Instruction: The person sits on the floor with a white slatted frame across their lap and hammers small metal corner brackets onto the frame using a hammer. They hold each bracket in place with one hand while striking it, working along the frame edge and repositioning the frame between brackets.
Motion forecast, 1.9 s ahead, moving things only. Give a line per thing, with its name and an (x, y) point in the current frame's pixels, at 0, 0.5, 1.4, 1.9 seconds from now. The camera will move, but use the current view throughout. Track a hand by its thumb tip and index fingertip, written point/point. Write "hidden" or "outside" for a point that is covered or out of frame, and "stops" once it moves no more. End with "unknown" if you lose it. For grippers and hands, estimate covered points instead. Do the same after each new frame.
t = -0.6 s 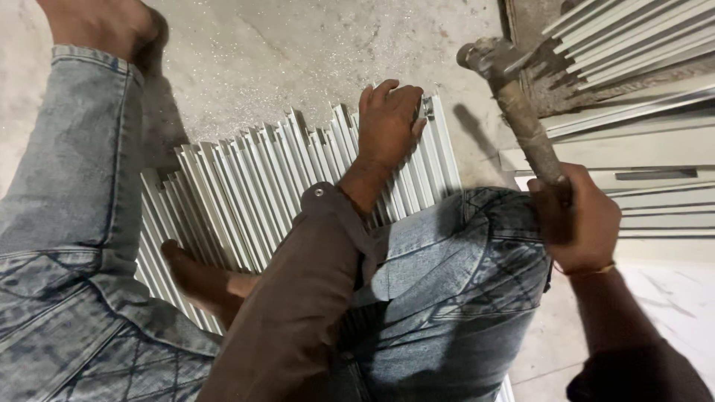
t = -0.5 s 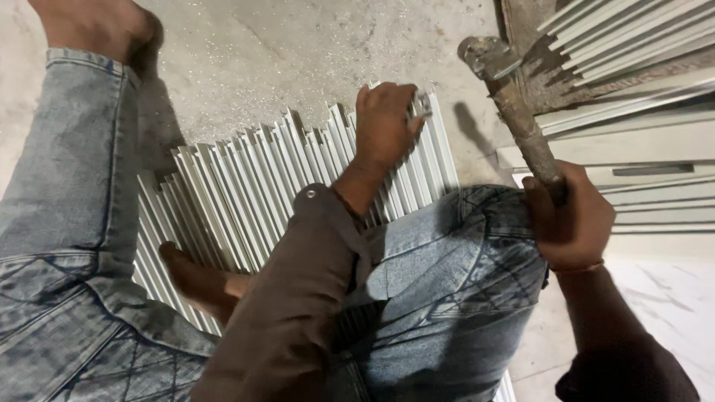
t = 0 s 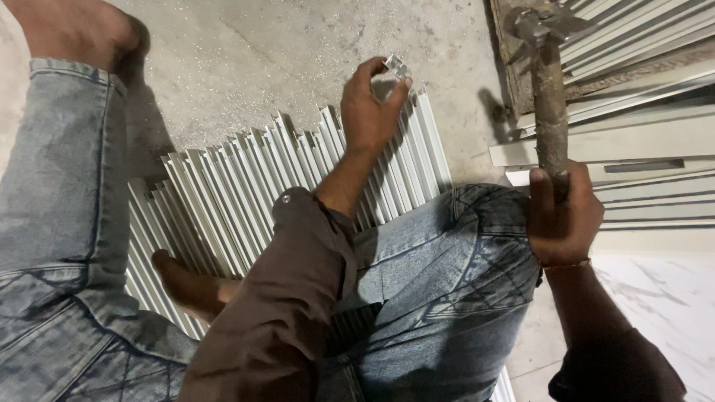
claw hammer with wooden handle: (550, 100) (552, 94) (507, 126) (540, 112)
small metal corner bracket: (397, 67) (426, 97) stops
left hand: (410, 90)/(388, 63) (426, 116)/(420, 82) stops
right hand: (536, 169)/(550, 170) (540, 168)/(549, 169) (538, 178)/(535, 182) (547, 167)/(537, 169)

